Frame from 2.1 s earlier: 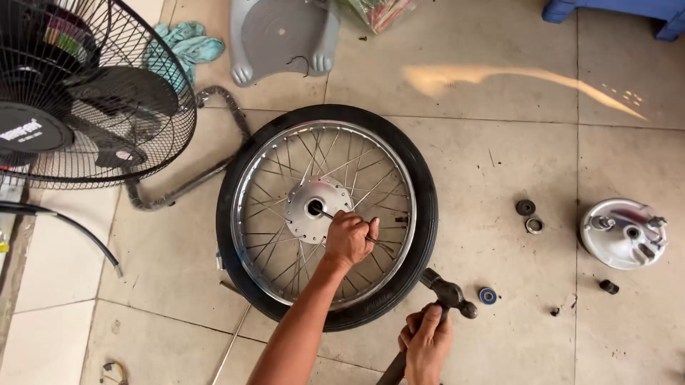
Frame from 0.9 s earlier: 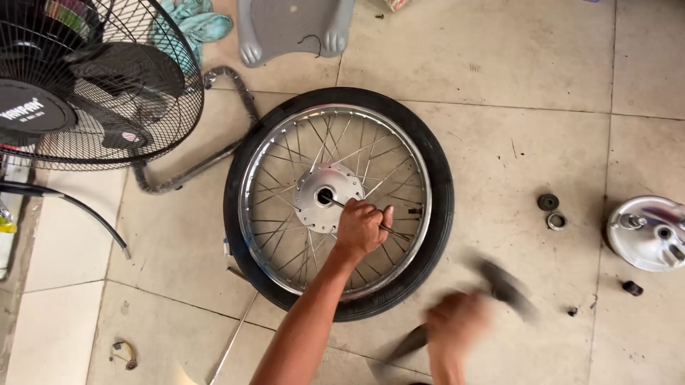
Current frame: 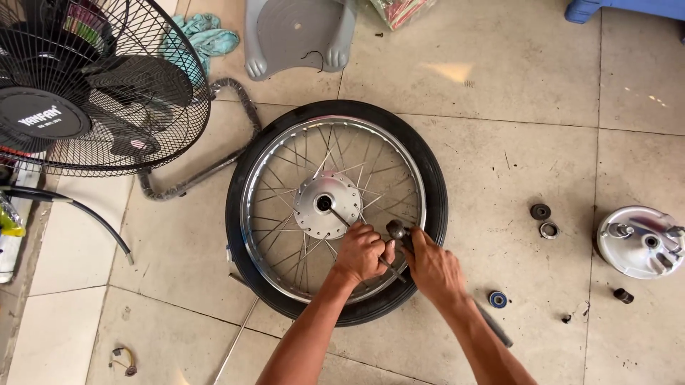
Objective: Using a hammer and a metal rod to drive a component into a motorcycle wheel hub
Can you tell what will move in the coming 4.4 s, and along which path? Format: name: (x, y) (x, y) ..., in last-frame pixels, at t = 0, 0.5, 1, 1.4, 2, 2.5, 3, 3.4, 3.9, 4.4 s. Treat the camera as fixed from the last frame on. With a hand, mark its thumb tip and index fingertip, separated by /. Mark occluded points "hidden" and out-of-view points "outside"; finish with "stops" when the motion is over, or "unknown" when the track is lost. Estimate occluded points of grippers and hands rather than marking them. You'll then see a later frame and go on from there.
ball-peen hammer: (411, 245) (386, 303) (433, 293) (432, 290) (432, 281) (445, 287) (414, 290) (409, 287) (391, 224) (385, 250)
thin metal rod: (367, 245) (352, 259) (368, 245) (369, 242) (367, 237) (360, 239) (357, 242) (343, 240) (347, 243) (342, 255)
spoked motorcycle wheel: (333, 210) (330, 228) (328, 229) (328, 229) (328, 229) (328, 229) (328, 229) (328, 229) (316, 223) (317, 226)
left hand: (391, 240)/(377, 252) (375, 257)/(367, 266) (392, 233)/(379, 245) (391, 227)/(379, 239) (391, 228)/(378, 248) (377, 221)/(368, 239) (379, 229)/(370, 242) (372, 226)/(362, 241) (369, 234)/(359, 244) (364, 251)/(354, 260)
right hand: (409, 248)/(414, 240) (376, 316)/(380, 319) (429, 300)/(413, 307) (436, 301)/(417, 298) (446, 293)/(430, 313) (449, 293)/(427, 304) (420, 301)/(403, 315) (417, 291)/(405, 315) (394, 238)/(398, 228) (401, 262)/(397, 256)

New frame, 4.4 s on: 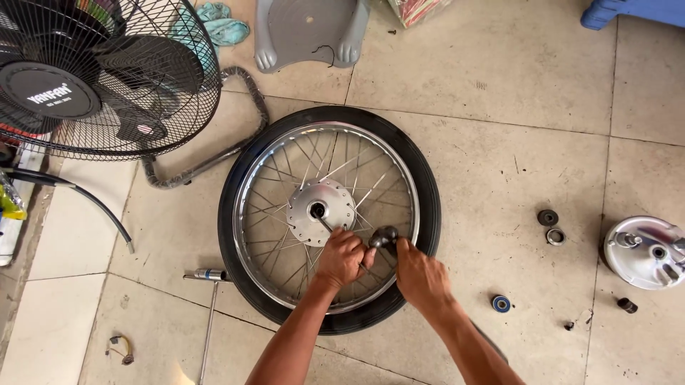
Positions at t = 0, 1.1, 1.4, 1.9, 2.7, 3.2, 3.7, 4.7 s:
ball-peen hammer: (392, 245) (410, 280) (392, 296) (458, 294) (412, 331) (460, 353) (434, 328) (415, 309)
thin metal rod: (349, 248) (348, 256) (358, 248) (370, 246) (372, 248) (368, 246) (369, 241) (364, 243)
spoked motorcycle wheel: (326, 216) (331, 220) (340, 219) (324, 220) stops
left hand: (372, 245)/(360, 254) (371, 257)/(359, 265) (383, 246)/(365, 266) (392, 251)/(375, 257) (391, 241)/(379, 256) (390, 240)/(378, 257) (390, 231)/(381, 250) (383, 231)/(372, 246)
right hand: (407, 258)/(404, 252) (412, 288)/(414, 269) (392, 307)/(403, 292) (431, 301)/(430, 302) (410, 339)/(389, 329) (444, 330)/(420, 346) (435, 335)/(410, 338) (413, 314)/(389, 320)

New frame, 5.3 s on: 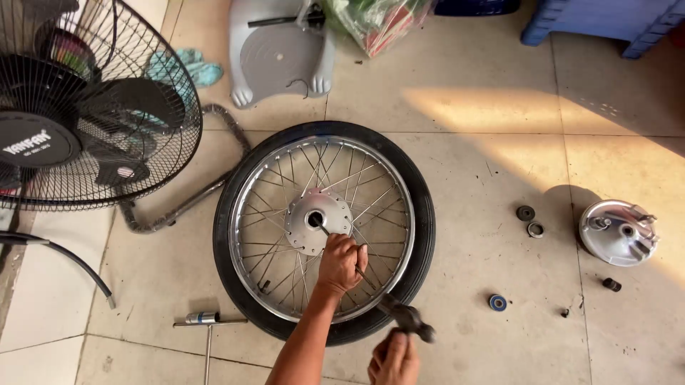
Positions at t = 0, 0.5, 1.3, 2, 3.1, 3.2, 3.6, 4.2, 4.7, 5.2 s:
ball-peen hammer: (404, 325) (409, 322) (412, 286) (438, 300) (430, 263) (405, 267) (431, 255) (419, 265) (402, 279) (391, 301)
thin metal rod: (349, 259) (354, 244) (355, 237) (347, 240) (354, 225) (342, 238) (357, 253) (340, 297) (311, 333) (340, 274)
spoked motorcycle wheel: (322, 229) (322, 229) (322, 229) (322, 229) (322, 229) (322, 229) (322, 229) (315, 211) (321, 228) (323, 223)
left hand: (364, 237)/(361, 246) (371, 230)/(366, 246) (369, 220)/(367, 235) (364, 227)/(363, 240) (361, 206)/(363, 226) (351, 209)/(356, 222) (381, 244)/(374, 261) (380, 302)/(359, 271) (333, 326)/(317, 325) (367, 281)/(349, 287)
right hand: (395, 325)/(382, 332) (410, 328)/(389, 330) (414, 293)/(400, 308) (438, 303)/(417, 313) (435, 277)/(423, 284) (401, 269)/(393, 285) (420, 261)/(423, 277) (408, 273)/(408, 279) (389, 290)/(391, 296) (377, 309)/(373, 314)

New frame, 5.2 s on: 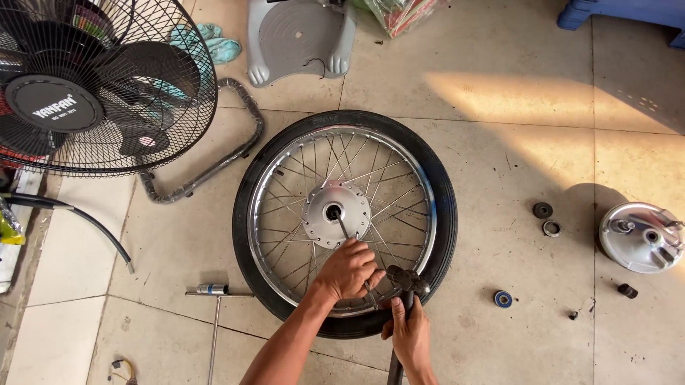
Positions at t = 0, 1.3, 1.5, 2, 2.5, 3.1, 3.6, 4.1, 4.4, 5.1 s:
ball-peen hammer: (407, 292) (428, 333) (406, 310) (426, 336) (393, 306) (427, 250) (437, 291) (403, 327) (406, 321) (409, 319)
thin metal rod: (356, 264) (363, 245) (357, 248) (357, 244) (348, 246) (356, 246) (354, 249) stops
left hand: (383, 271)/(365, 278) (390, 244)/(375, 260) (389, 256)/(375, 265) (379, 240)/(364, 254) (370, 249)/(358, 258) (381, 240)/(365, 245) (378, 241)/(366, 255) (368, 250)/(363, 259) (368, 257)/(358, 260) (370, 252)/(360, 259)
right hand: (393, 299)/(389, 304) (424, 336)/(408, 335) (408, 326)/(394, 336) (428, 342)/(406, 349) (387, 309)/(383, 322) (421, 256)/(425, 266) (420, 296)/(414, 300) (401, 335)/(384, 342) (404, 329)/(387, 333) (398, 322)/(384, 327)

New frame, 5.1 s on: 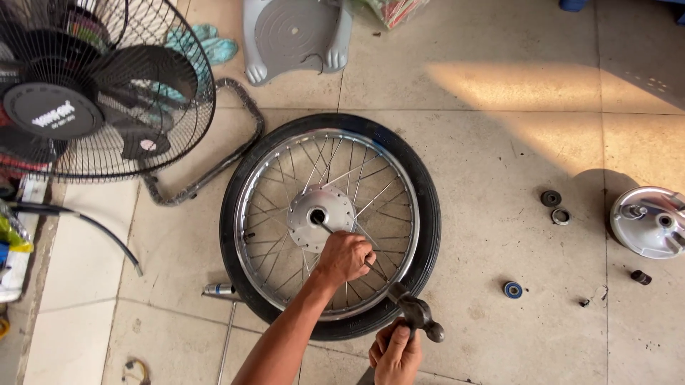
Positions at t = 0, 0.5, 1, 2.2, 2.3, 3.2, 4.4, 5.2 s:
ball-peen hammer: (412, 320) (419, 308) (427, 333) (398, 308) (427, 327) (398, 300) (429, 316) (385, 254)
thin metal rod: (354, 252) (354, 248) (345, 254) (330, 243) (338, 253) (344, 243) (344, 238) (333, 243)
spoked motorcycle wheel: (326, 224) (326, 224) (326, 224) (326, 224) (326, 224) (326, 224) (326, 224) (310, 215)
left hand: (373, 251)/(362, 259) (369, 249)/(365, 260) (360, 249)/(358, 260) (348, 248)/(344, 253) (354, 256)/(347, 266) (363, 245)/(346, 253) (361, 240)/(351, 246) (352, 247)/(339, 254)
right hand: (401, 323)/(386, 328) (408, 316)/(398, 326) (421, 334)/(404, 344) (383, 320)/(376, 328) (414, 331)/(399, 337) (391, 306)/(378, 321) (468, 331)/(442, 331) (380, 258)/(389, 245)

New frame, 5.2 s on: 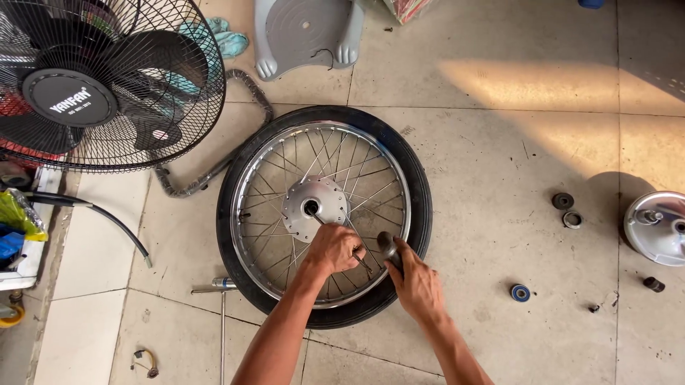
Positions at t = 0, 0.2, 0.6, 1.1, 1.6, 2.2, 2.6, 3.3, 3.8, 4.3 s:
ball-peen hammer: (394, 256) (383, 271) (362, 315) (415, 245) (391, 271) (370, 312) (402, 324) (418, 328) (407, 312) (429, 318)
thin metal rod: (342, 243) (343, 245) (346, 248) (345, 250) (346, 252) (358, 262) (359, 262) (365, 258) (351, 253) (359, 234)
spoked motorcycle wheel: (321, 214) (321, 214) (326, 220) (324, 216) (327, 217) (339, 225) stops
left hand: (361, 247)/(348, 254) (362, 252)/(348, 255) (358, 254)/(352, 258) (361, 252)/(353, 261) (363, 256)/(355, 261) (376, 264)/(366, 270) (375, 263)/(366, 270) (382, 256)/(370, 266) (371, 262)/(360, 265) (378, 230)/(368, 238)
right hand: (389, 259)/(398, 246) (382, 275)/(391, 266) (352, 322)/(346, 317) (407, 253)/(411, 249) (385, 277)/(391, 277) (365, 315)/(355, 325) (394, 330)/(381, 328) (412, 329)/(395, 336) (409, 319)/(398, 337) (427, 319)/(410, 332)

